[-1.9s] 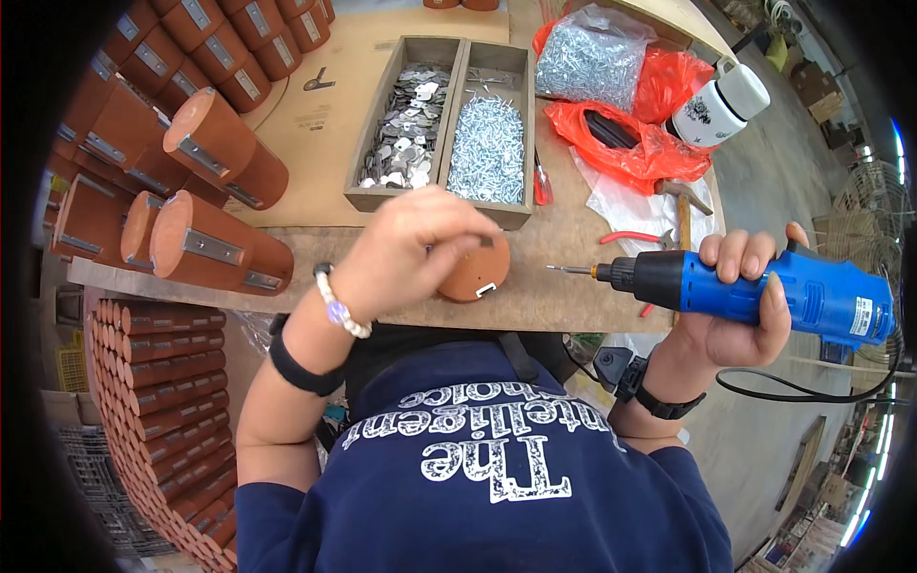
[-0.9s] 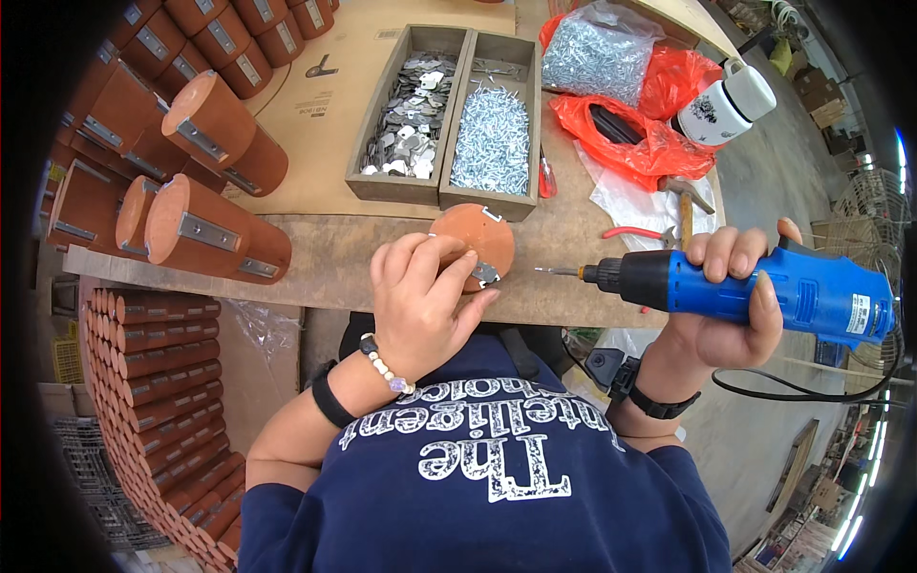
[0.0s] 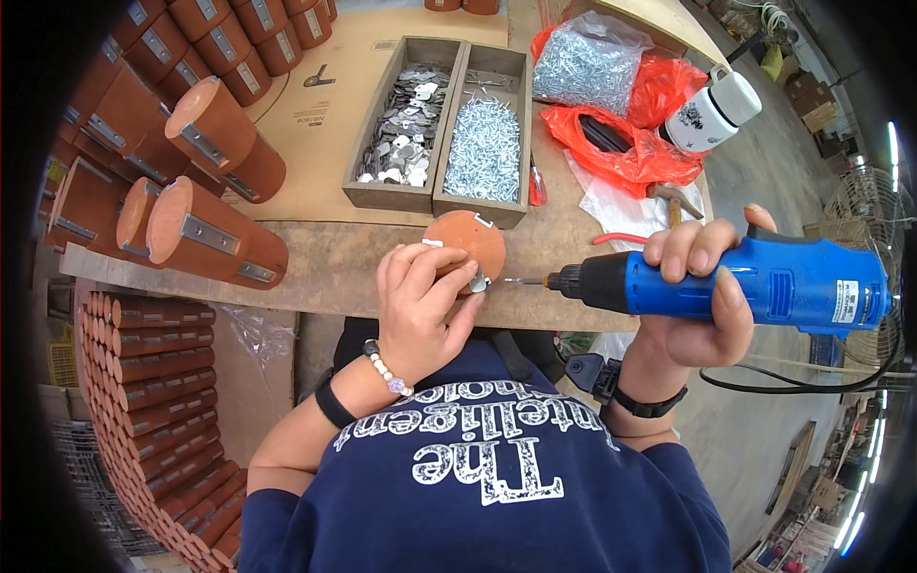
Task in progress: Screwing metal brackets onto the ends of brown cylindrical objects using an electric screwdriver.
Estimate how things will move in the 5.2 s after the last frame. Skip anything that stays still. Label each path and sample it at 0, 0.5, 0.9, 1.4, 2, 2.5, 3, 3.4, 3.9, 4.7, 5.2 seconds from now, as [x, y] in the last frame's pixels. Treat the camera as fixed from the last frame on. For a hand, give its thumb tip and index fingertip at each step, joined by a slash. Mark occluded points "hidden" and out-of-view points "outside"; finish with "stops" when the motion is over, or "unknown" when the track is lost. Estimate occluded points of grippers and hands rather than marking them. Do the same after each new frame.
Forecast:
blue electric screwdriver: [734, 284] [727, 263] [729, 248] [726, 187] [686, 141] [684, 155] [696, 178] [671, 163] [699, 187] [688, 175] [743, 221]
small silver screw: [512, 281] [489, 280] hidden hidden hidden hidden hidden hidden hidden hidden hidden
right hand: [733, 291]/[756, 193] [653, 265]/[688, 154] [594, 247]/[653, 143] [523, 226]/[585, 129] [508, 215]/[552, 119] [500, 227]/[544, 129] [504, 235]/[553, 146] [526, 207]/[564, 120] [525, 231]/[568, 139] [517, 242]/[547, 140] [678, 222]/[710, 131]

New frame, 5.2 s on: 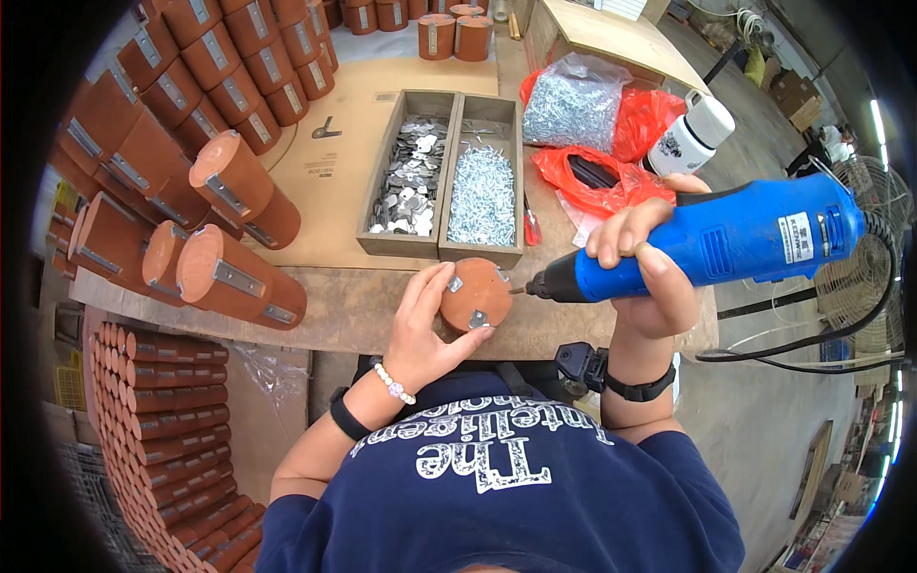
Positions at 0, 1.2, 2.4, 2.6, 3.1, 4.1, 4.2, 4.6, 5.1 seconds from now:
blue electric screwdriver: [705, 244] [622, 188] [632, 155] [712, 196] [637, 218] [608, 245] [611, 244] [627, 257] [637, 256]
small flat metal bracket: [479, 319] [479, 319] [469, 314] [461, 311] stops
left hand: [482, 331]/[452, 266] [483, 332]/[449, 270] [475, 329]/[445, 251] [462, 328]/[448, 239] [276, 531]/[166, 126] [827, 270]/[811, 125] [797, 230]/[779, 98] [379, 264]/[400, 164] [182, 294]/[212, 184]
right hand: [645, 254]/[672, 167] [497, 234]/[527, 156] [541, 179]/[571, 123] [660, 183]/[681, 128] [607, 219]/[622, 210] [581, 252]/[602, 234] [582, 256]/[601, 235] [597, 259]/[611, 241] [611, 255]/[624, 235]

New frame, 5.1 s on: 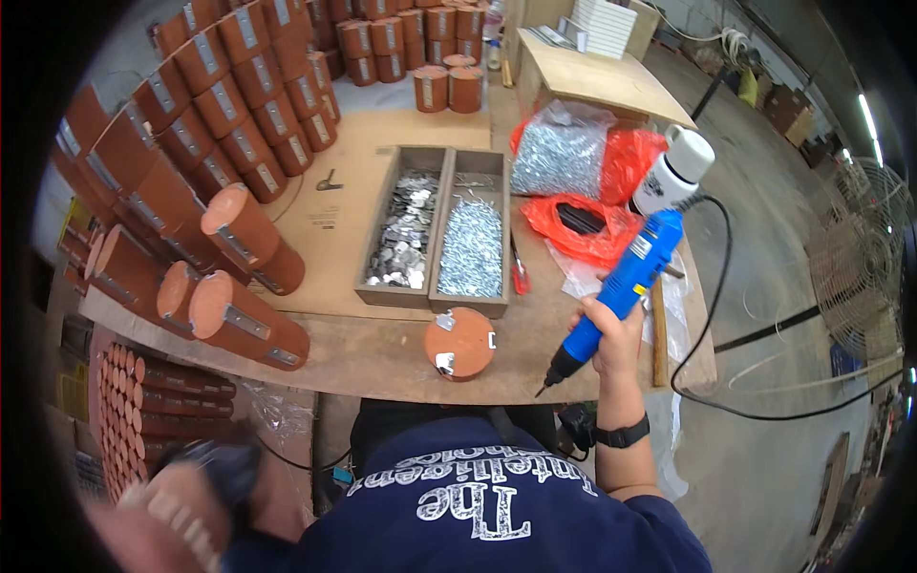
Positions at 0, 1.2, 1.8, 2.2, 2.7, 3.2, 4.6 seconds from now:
blue electric screwdriver: [616, 297] [691, 298] [705, 300] [699, 343] [666, 357] [650, 377] [690, 333]
small silver screw: hidden hidden hidden hidden [470, 372] [465, 404] [496, 351]
left hand: [183, 344]/[201, 261] [461, 279]/[462, 271] [469, 265]/[459, 255] [474, 351]/[474, 338] [469, 380]/[470, 368] [469, 406]/[471, 400] [398, 261]/[395, 249]
right hand: [588, 298]/[603, 277] [656, 303]/[670, 244] [689, 297]/[702, 231] [720, 347]/[735, 262] [685, 367]/[699, 273] [643, 401]/[675, 286] [700, 337]/[721, 253]

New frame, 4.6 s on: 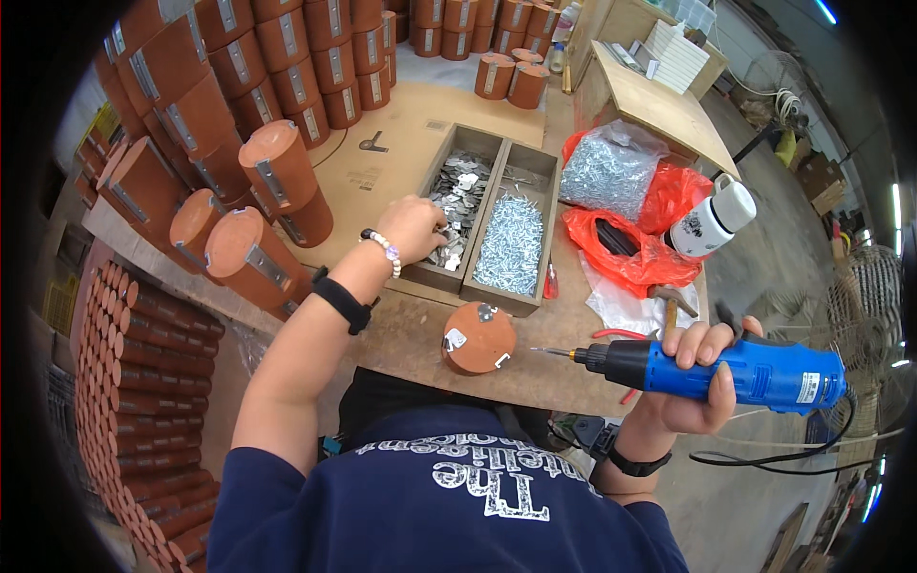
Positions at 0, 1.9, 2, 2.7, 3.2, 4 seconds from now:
blue electric screwdriver: [716, 371] [724, 395] [725, 396] [724, 396] [726, 392] [726, 388]
brown cylinder: [479, 338] [474, 334] [476, 335] [464, 330] stops
small flat metal bracket: hidden [499, 357] [501, 359] [476, 356] [470, 354] [467, 356]
small silver screw: [539, 350] [550, 369] [550, 370] [553, 374] [554, 371] [554, 366]
left hand: [441, 238]/[440, 226] [494, 347]/[501, 343] [498, 349]/[504, 344] [465, 370]/[480, 339] stops
right hand: [726, 376]/[755, 308] [733, 398]/[759, 337] [732, 399]/[760, 339] [721, 399]/[750, 340] [719, 392]/[748, 334] [718, 387]/[746, 330]

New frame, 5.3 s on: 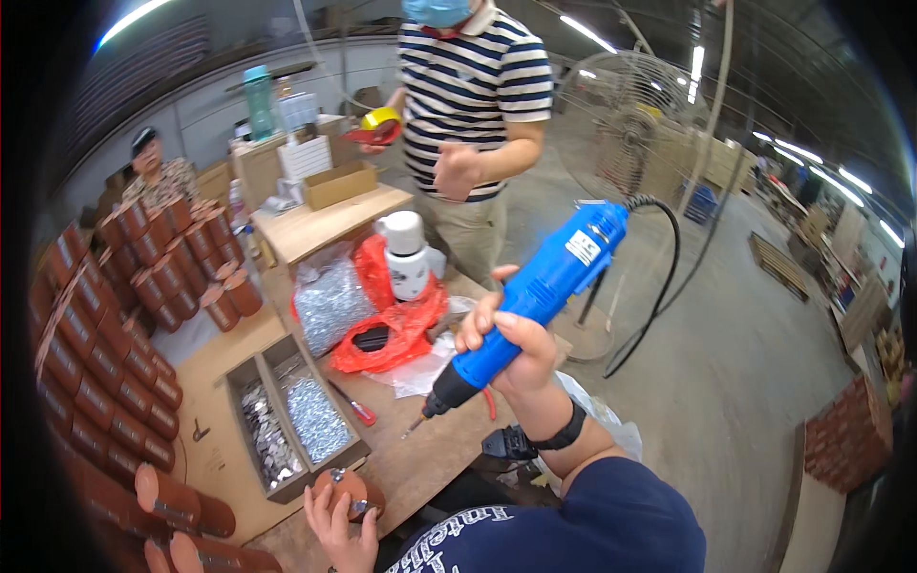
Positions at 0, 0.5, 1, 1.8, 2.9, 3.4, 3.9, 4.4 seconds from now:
blue electric screwdriver: [527, 304] [474, 336] [451, 353] [449, 354] [447, 354] [446, 352] [448, 355] [409, 394]
small silver screw: [405, 434] [367, 471] [353, 482] [353, 481] [351, 480] [353, 475] [356, 478] [344, 504]
right hand: [509, 321]/[498, 267] [445, 369]/[435, 308] [423, 387]/[411, 326] [423, 388]/[408, 327] [416, 391]/[408, 328] [418, 386]/[408, 330] [421, 384]/[411, 327] [389, 415]/[372, 349]

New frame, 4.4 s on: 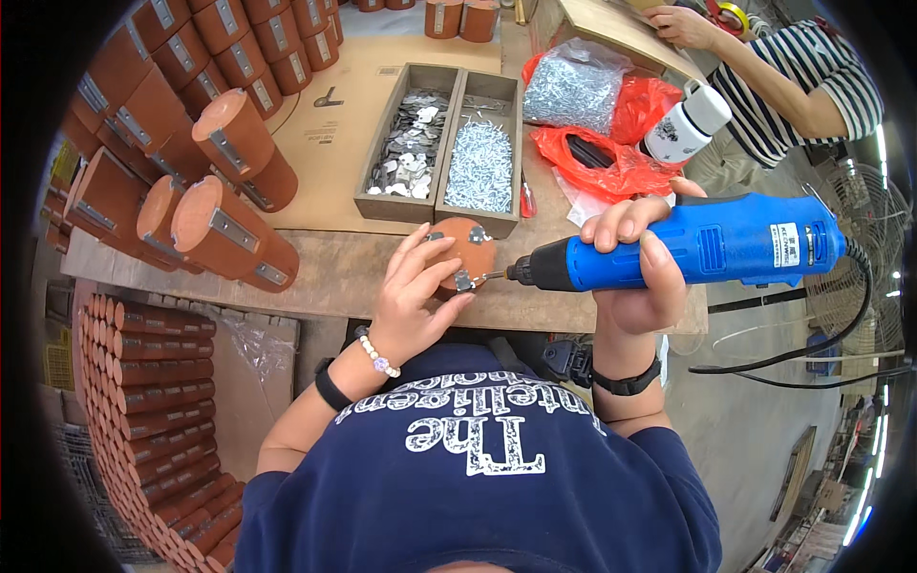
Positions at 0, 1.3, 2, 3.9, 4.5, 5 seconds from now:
blue electric screwdriver: [685, 248] [670, 218] [686, 214] hidden [638, 149] [645, 154]
left hand: [462, 297]/[457, 263] [463, 295]/[464, 269] [473, 278]/[469, 244] [447, 287]/[464, 271] [467, 279]/[466, 271] [465, 283]/[461, 270]
right hand: [653, 245]/[681, 172] [540, 233]/[592, 146] [571, 222]/[620, 127] unknown

